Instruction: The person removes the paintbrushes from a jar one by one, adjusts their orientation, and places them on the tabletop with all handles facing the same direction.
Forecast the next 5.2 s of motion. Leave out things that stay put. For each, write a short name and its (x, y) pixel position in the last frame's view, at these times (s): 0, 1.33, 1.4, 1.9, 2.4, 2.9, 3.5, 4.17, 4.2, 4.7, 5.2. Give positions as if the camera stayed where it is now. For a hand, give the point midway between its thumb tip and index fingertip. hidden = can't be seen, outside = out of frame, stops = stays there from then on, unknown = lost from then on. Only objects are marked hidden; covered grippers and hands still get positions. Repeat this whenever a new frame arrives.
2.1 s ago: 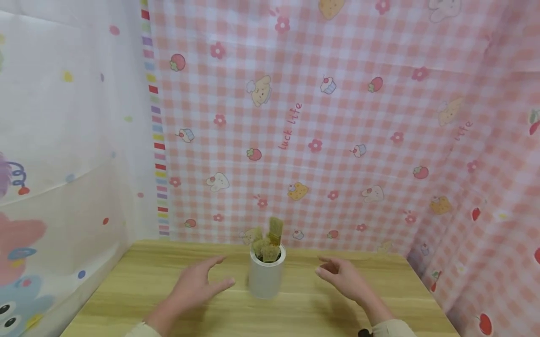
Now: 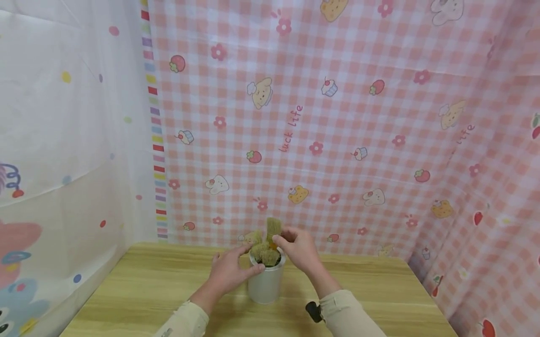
yellow-handled paintbrush: (273, 242) (279, 237) (279, 237) (286, 233) (293, 232) (301, 234) (304, 242) (306, 256) (306, 257) (305, 267) (303, 292)
right hand: (272, 236) (282, 220) (282, 220) (289, 215) (297, 215) (305, 218) (307, 222) (309, 231) (309, 231) (307, 235) (301, 260)

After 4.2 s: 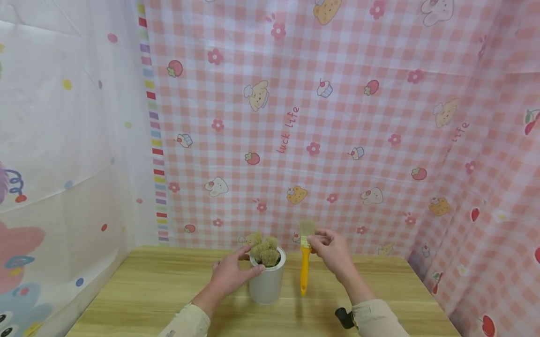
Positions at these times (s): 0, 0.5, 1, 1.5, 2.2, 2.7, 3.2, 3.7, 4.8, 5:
yellow-handled paintbrush: (305, 256) (304, 266) (302, 292) (294, 311) (289, 315) stops
right hand: (307, 231) (306, 235) (300, 260) (291, 277) (289, 282) (295, 268) (281, 251) (275, 253) (268, 255) (267, 258)

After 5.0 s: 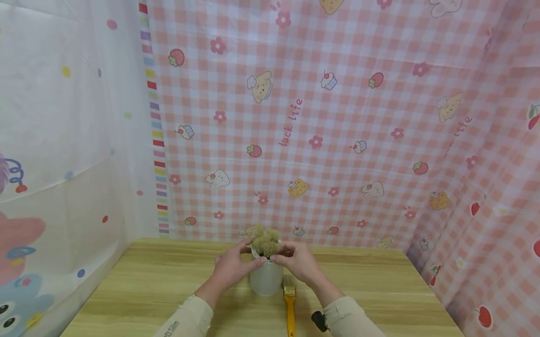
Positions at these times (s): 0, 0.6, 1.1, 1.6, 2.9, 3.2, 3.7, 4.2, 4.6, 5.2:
yellow-handled paintbrush: (271, 251) (271, 248) (277, 239) (304, 249) (303, 304) stops
right hand: (269, 252) (274, 240) (287, 211) (312, 216) (300, 271) (300, 272) (300, 273) (302, 270) (303, 265) (285, 230)

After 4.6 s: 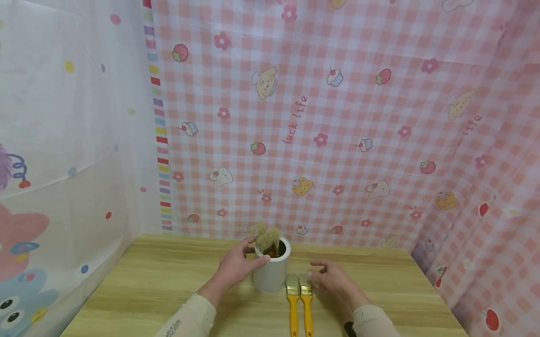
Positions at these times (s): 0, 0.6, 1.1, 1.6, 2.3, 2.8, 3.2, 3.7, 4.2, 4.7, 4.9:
yellow-handled paintbrush: hidden hidden hidden (273, 243) (282, 238) (284, 240) (289, 234) (321, 246) (325, 300) (322, 304) (321, 304)
right hand: (306, 264) (288, 228) (275, 237) (273, 232) (284, 220) (288, 219) (297, 210) (329, 222) (323, 269) (319, 276) (319, 275)

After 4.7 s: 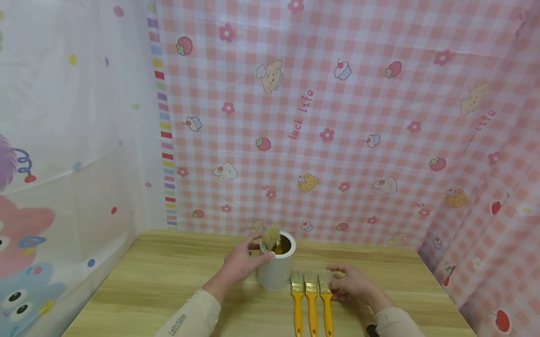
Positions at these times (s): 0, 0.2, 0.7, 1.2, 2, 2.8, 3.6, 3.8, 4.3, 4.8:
yellow-handled paintbrush: (271, 243) (271, 243) (271, 243) (271, 243) (271, 243) (271, 243) (269, 243) (271, 244) (282, 240) (314, 212)
right hand: (324, 273) (324, 273) (324, 272) (324, 271) (325, 271) (296, 228) (270, 238) (269, 239) (279, 219) (323, 190)

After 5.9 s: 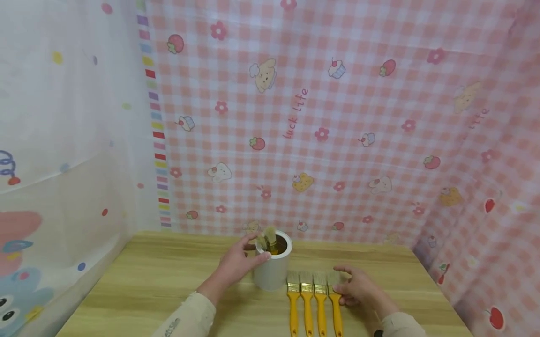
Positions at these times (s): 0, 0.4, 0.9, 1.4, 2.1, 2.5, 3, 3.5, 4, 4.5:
yellow-handled paintbrush: (273, 243) (273, 243) (273, 243) (273, 243) (273, 243) (273, 243) (273, 243) (271, 242) (270, 245) (297, 212)
right hand: (329, 273) (329, 274) (329, 276) (329, 276) (331, 275) (332, 273) (303, 229) (270, 231) (267, 245) (305, 191)

